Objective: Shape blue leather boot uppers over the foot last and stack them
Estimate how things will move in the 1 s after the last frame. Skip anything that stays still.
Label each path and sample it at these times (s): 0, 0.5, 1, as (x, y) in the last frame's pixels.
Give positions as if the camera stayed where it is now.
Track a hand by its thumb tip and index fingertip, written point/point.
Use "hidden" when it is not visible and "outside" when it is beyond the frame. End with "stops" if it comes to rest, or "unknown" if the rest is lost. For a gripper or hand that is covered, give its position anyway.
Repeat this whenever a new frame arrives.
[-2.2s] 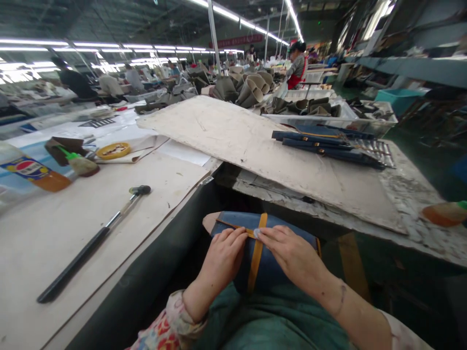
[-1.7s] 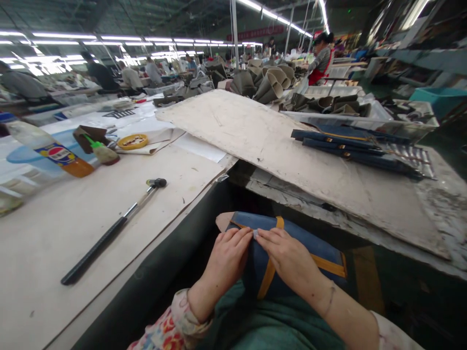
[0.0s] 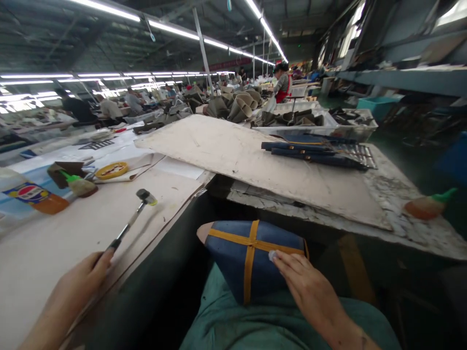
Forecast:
black-handled mallet: (117, 242) (193, 259) (209, 283)
left hand: (114, 250)/(112, 265) (198, 277)/(197, 263) (200, 293)/(205, 282)

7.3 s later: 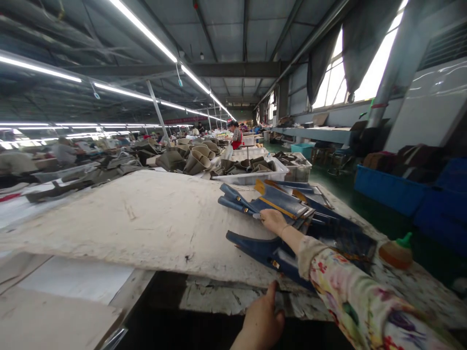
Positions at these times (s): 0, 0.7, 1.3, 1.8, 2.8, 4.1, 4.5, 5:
blue leather boot upper with tan stripes: (281, 258) (280, 266) (293, 280) outside outside outside outside outside
stack of blue leather boot uppers: (285, 208) (302, 245) stops
small white smoothing tool: (257, 216) (317, 309) outside outside outside hidden outside outside
left hand: (279, 317)/(274, 282) (295, 301)/(304, 280) (271, 327)/(277, 317) unknown
right hand: (258, 220)/(260, 215) (317, 297)/(300, 290) outside/(375, 330) outside/(414, 317) outside unknown

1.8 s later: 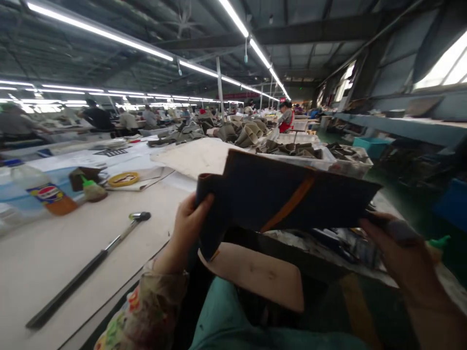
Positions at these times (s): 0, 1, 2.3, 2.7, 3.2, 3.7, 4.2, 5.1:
blue leather boot upper with tan stripes: (288, 199) (246, 277) (249, 277) (252, 278) (252, 277) (253, 275) (250, 270) (253, 277)
small white smoothing tool: (399, 231) (289, 244) (324, 341) (349, 309) (330, 293) (311, 283) (289, 279) (260, 271)
left hand: (212, 195)/(212, 197) (205, 272)/(206, 261) (278, 295)/(288, 285) (291, 297)/(303, 285) (296, 304)/(304, 289) (302, 299)/(306, 290) (273, 288)/(281, 276) (239, 295)/(251, 274)
right hand: (359, 221)/(363, 216) (288, 250)/(287, 251) (321, 333)/(306, 314) (334, 305)/(326, 282) (329, 300)/(322, 275) (324, 300)/(313, 282) (299, 293)/(288, 280) (268, 283)/(259, 271)

